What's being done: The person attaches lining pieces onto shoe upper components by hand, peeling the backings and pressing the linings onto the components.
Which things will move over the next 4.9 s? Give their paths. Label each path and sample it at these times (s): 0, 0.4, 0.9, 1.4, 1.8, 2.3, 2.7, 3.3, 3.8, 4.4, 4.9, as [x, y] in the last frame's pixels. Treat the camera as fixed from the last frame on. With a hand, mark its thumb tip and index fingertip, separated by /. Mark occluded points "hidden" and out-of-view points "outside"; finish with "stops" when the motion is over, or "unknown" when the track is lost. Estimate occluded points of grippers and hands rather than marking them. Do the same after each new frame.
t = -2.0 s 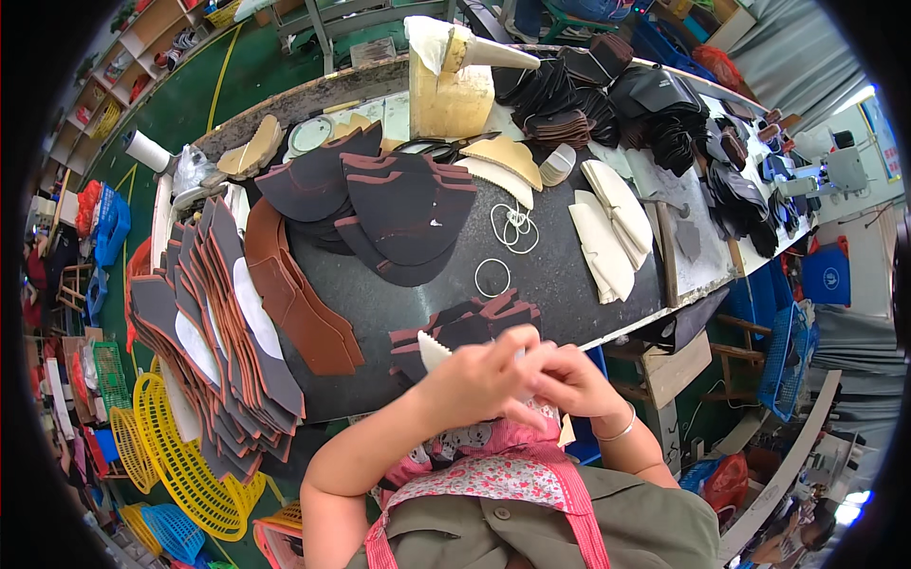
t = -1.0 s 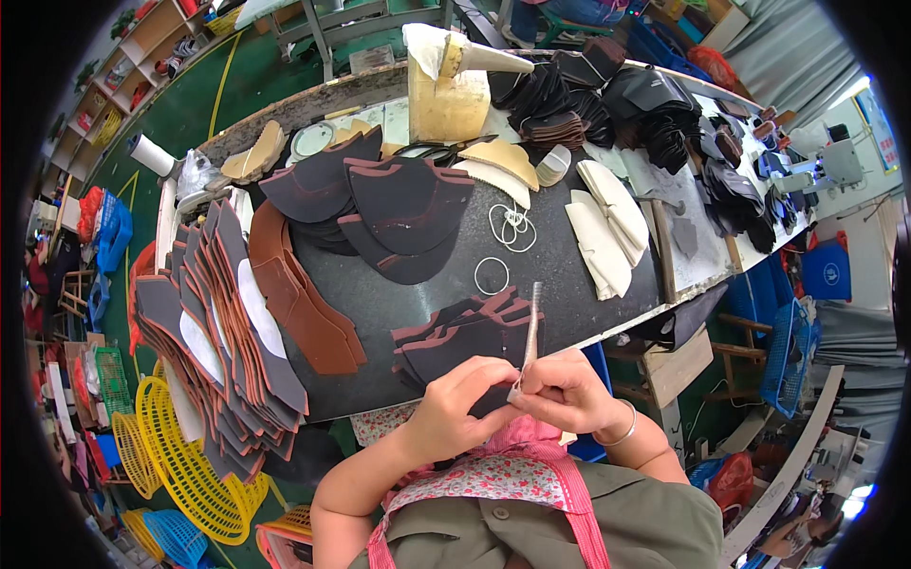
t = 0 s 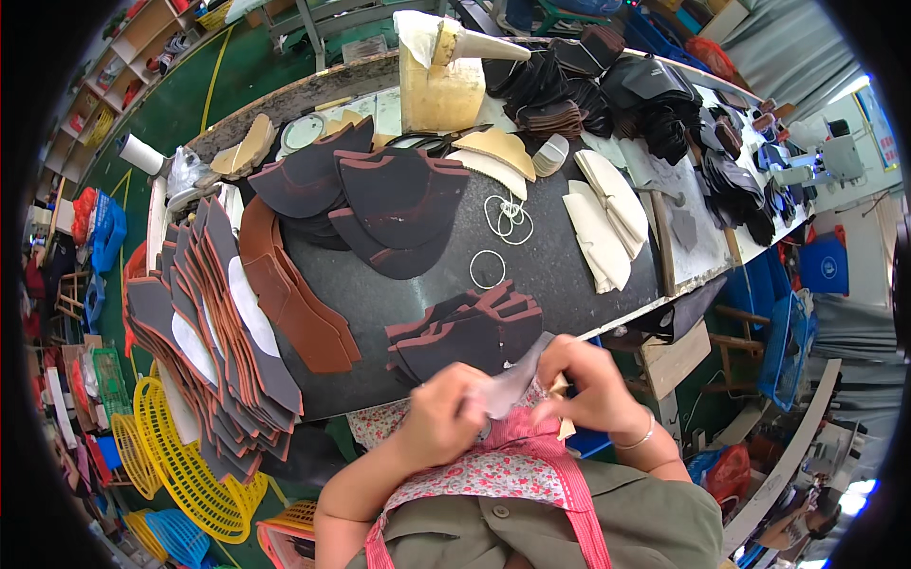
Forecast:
white scalloped lining piece: [512, 381] [547, 367] [493, 387] [478, 392] [480, 389] [482, 385] hidden hidden hidden hidden hidden
white scalloped lining piece: hidden hidden hidden hidden [522, 358] [549, 271] [498, 289] [499, 374] [503, 409] [462, 385] [475, 381]
tan backing paper: [561, 387] [437, 401] [426, 444] hidden hidden hidden hidden hidden hidden hidden hidden
tan backing paper: hidden hidden hidden hidden hidden hidden hidden [536, 373] [571, 429] hidden hidden
black shoe upper piece: hidden hidden hidden hidden [397, 196] [403, 235] [464, 349] [463, 342] stops
left hand: [480, 397]/[481, 389] [387, 383]/[395, 403] [455, 392]/[452, 394] [453, 390]/[432, 382] [525, 413]/[509, 348] [426, 285]/[433, 260] [506, 405]/[505, 380] [474, 383]/[476, 387] [495, 443]/[492, 412] [428, 367]/[410, 360] [438, 373]/[428, 355]
right hand: [530, 414]/[546, 381] [595, 354]/[558, 345] [500, 373]/[514, 365] [499, 374]/[517, 354] [486, 416]/[491, 403] [610, 299]/[604, 299] [561, 332]/[557, 337] [563, 354]/[563, 366] [542, 436]/[537, 391] [491, 373]/[506, 366] [516, 232]/[539, 225]

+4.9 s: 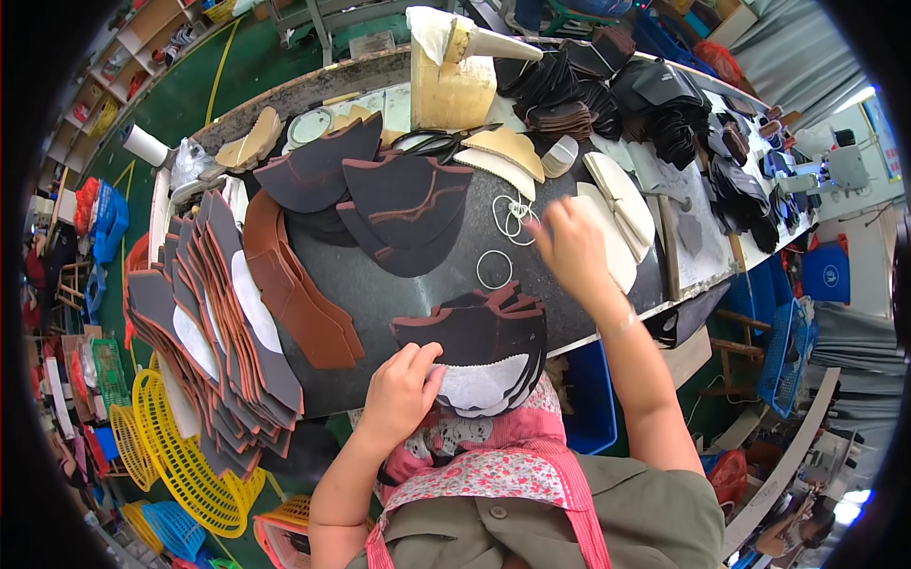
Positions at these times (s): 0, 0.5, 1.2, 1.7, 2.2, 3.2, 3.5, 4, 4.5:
white scalloped lining piece: hidden hidden hidden hidden [450, 189] [523, 255] [530, 249] [631, 240] [532, 270]
yellow-backed scalloped lining bundle: [508, 147] [529, 206] [524, 228] [584, 226] [590, 216] [562, 217] stops
black shoe upper piece: [407, 199] [406, 200] [481, 352] [499, 362] stops
left hand: [444, 372]/[434, 354] [424, 256]/[416, 240] [517, 405]/[505, 374] [496, 244]/[502, 235] [412, 215]/[411, 206] [512, 283]/[511, 275] [533, 285]/[531, 282] [491, 257]/[478, 237] [540, 346]/[533, 320]
right hand: [526, 233]/[549, 226] [554, 260]/[557, 247] [519, 274]/[533, 274] [621, 233]/[615, 252] [584, 257]/[600, 267] [532, 288]/[533, 271] [545, 289]/[544, 276] [686, 275]/[686, 262] [552, 333]/[546, 324]

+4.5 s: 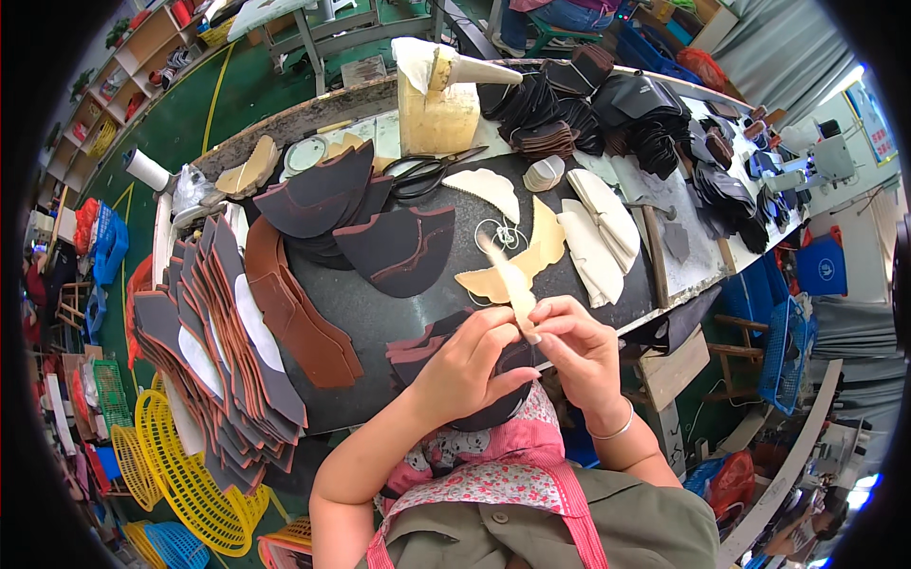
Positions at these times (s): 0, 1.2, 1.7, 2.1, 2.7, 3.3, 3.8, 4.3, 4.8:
white scalloped lining piece: [512, 284] [492, 370] [471, 403] [476, 402] [472, 402] hidden hidden hidden hidden
white scalloped lining piece: [487, 283] [487, 283] [487, 283] [487, 283] [504, 242] [455, 300] [523, 331] [469, 352] [525, 341]
tan backing paper: hidden hidden hidden hidden hidden hidden hidden [553, 347] [517, 347]
black shoe upper piece: [399, 249] [399, 249] [399, 249] [399, 249] [395, 246] [465, 368] [483, 395] stops
left hand: [526, 357]/[517, 332] [493, 406]/[500, 391] [444, 401]/[435, 407] [447, 406]/[434, 411] [407, 302]/[407, 277] [491, 385]/[484, 362] [486, 396]/[491, 364] [413, 330]/[433, 329] [518, 332]/[509, 326]
right hand: [536, 343]/[530, 335] [499, 417]/[520, 392] [497, 389]/[516, 384] [500, 372]/[533, 365] [507, 279]/[517, 265] [536, 333]/[522, 326] [496, 391]/[505, 389] [562, 306]/[570, 313] [546, 332]/[558, 322]

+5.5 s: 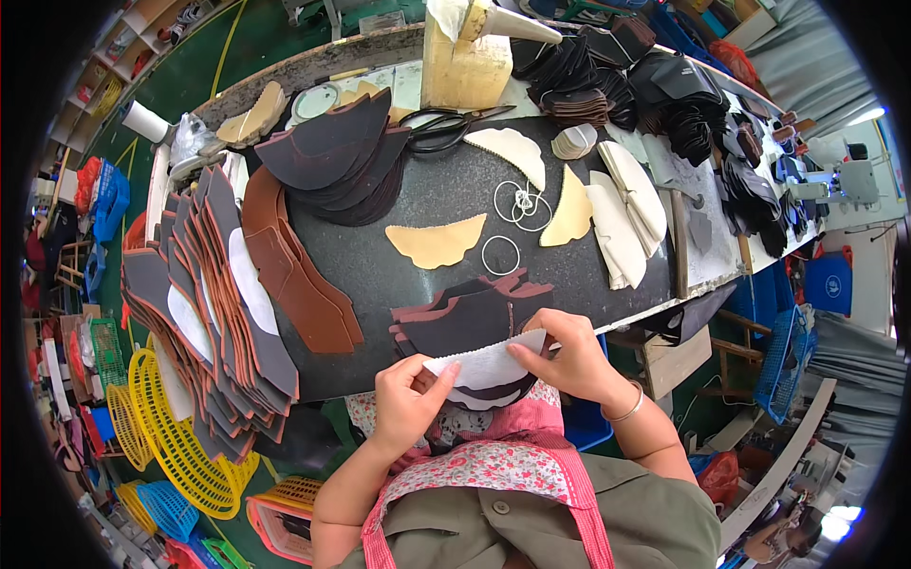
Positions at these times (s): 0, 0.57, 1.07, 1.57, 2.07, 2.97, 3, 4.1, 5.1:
stack of lined black shoe uppers: [473, 330] [473, 336] [480, 344] [476, 318] [746, 186] [723, 167] stops
white scalloped lining piece: [487, 364] [492, 368] [495, 376] [629, 265] [708, 185] hidden hidden hidden hidden
yellow-backed scalloped lining piece: [436, 242] [436, 242] [436, 242] [436, 242] [436, 242] [436, 242] [422, 241] [582, 176] hidden
black shoe upper piece: [327, 147] [327, 147] [327, 147] [327, 147] [327, 147] [319, 135] [319, 141] [470, 278] hidden
left hand: [460, 369]/[449, 380] [467, 373]/[418, 357] [456, 371]/[426, 341] [449, 349]/[409, 299] [529, 303]/[506, 243] [354, 197]/[350, 156] [355, 186]/[352, 158] [488, 322]/[483, 309] [492, 322]/[479, 300]
right hand: [517, 349]/[533, 343] [529, 344]/[565, 299] [511, 354]/[533, 314] [488, 349]/[512, 282] [724, 203]/[725, 205] [459, 217]/[464, 193] [444, 230]/[446, 199] [587, 229]/[596, 216] [467, 306]/[465, 296]

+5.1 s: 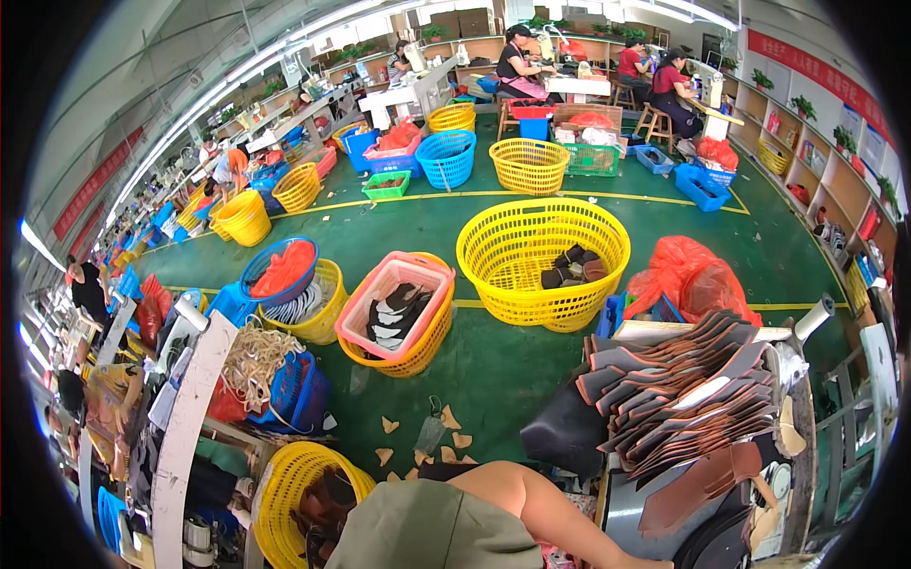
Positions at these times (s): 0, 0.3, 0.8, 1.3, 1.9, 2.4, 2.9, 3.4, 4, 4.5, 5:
white scalloped lining piece: hidden hidden hidden hidden hidden [604, 530] outside outside outside outside outside
black shoe upper piece: hidden hidden hidden hidden [717, 558] [717, 558] [717, 558] outside outside stops

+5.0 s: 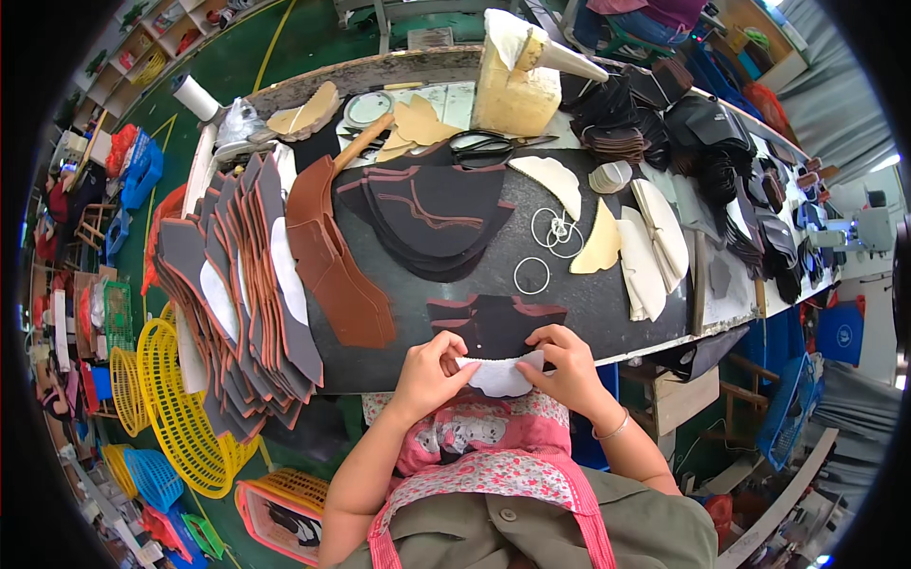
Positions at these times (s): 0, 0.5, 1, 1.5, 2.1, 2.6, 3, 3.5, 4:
cream scalloped lining bundle: [551, 181] [537, 169] [551, 230] [518, 329] [537, 191] stops
white scalloped lining piece: hidden hidden hidden hidden [552, 240] [538, 351] [550, 360] [488, 398] [495, 367]
black shoe upper piece: [430, 211] [430, 211] [497, 333] stops
left hand: [477, 366]/[461, 354] [470, 318]/[462, 291] [505, 373]/[500, 342] [506, 348]/[495, 299] [530, 282]/[534, 257] [504, 408]/[506, 385] [497, 386]/[500, 378] [450, 356]/[461, 376] [476, 360]/[463, 342]
right hand: [522, 365]/[537, 358] [540, 190]/[559, 169] [578, 253]/[587, 239] [530, 361]/[541, 362] [569, 275]/[569, 287] [505, 406]/[522, 409] [517, 406]/[534, 402] [563, 385]/[579, 381] [524, 355]/[538, 355]

